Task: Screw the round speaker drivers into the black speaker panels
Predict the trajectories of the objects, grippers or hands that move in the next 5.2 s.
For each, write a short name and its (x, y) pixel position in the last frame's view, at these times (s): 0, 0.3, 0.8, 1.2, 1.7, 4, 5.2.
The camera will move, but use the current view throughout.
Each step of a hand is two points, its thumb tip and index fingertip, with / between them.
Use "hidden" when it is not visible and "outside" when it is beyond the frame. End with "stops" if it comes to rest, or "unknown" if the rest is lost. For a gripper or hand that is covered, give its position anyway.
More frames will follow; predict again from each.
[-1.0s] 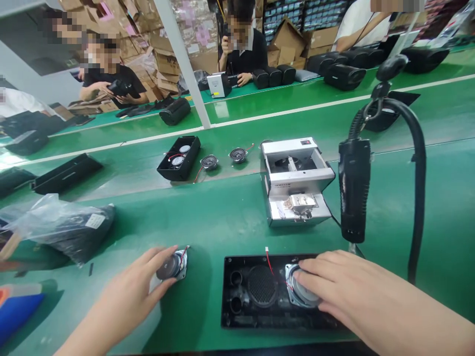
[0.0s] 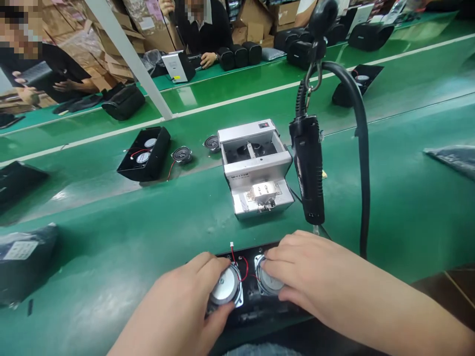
round silver speaker driver: (270, 275) (269, 274) (271, 274) (269, 275) (270, 275) (257, 274) (263, 275)
black electric screwdriver: (308, 169) (308, 169) (308, 169) (308, 169) (308, 169) (324, 170) (341, 204)
black speaker panel: (249, 294) (249, 294) (249, 294) (249, 294) (249, 294) (232, 284) (233, 284)
left hand: (220, 298)/(232, 276) (216, 304)/(236, 275) (216, 307)/(237, 279) (207, 302)/(232, 279) (213, 298)/(237, 272) (243, 289)/(252, 272) (265, 289)/(256, 269)
right hand: (279, 295)/(273, 288) (279, 293)/(271, 287) (278, 295)/(264, 279) (275, 294)/(266, 281) (276, 296)/(267, 285) (316, 163)/(305, 159) unknown

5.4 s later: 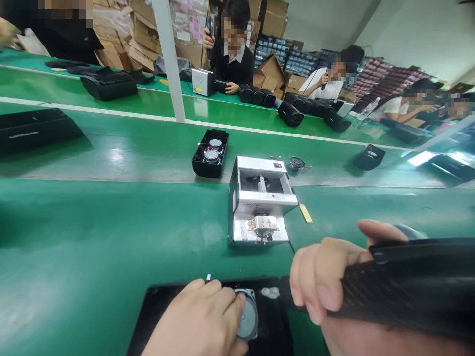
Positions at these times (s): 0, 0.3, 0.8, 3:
black electric screwdriver: (393, 285) (375, 279) (357, 273) hidden
left hand: (235, 332)/(240, 305) (230, 326)/(240, 312) (225, 322)/(238, 311) (238, 343)/(243, 309)
right hand: (444, 285)/(362, 227) (422, 260)/(341, 222) (377, 262)/(327, 227) unknown

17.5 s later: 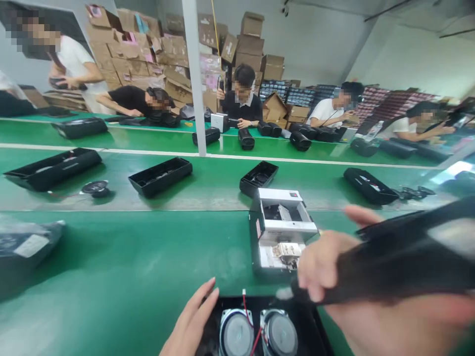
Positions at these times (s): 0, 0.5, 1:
black electric screwdriver: (393, 260) (362, 214) outside
black speaker panel: (260, 331) (264, 340) (269, 349)
right hand: outside/(340, 212) (407, 223)/(323, 191) outside

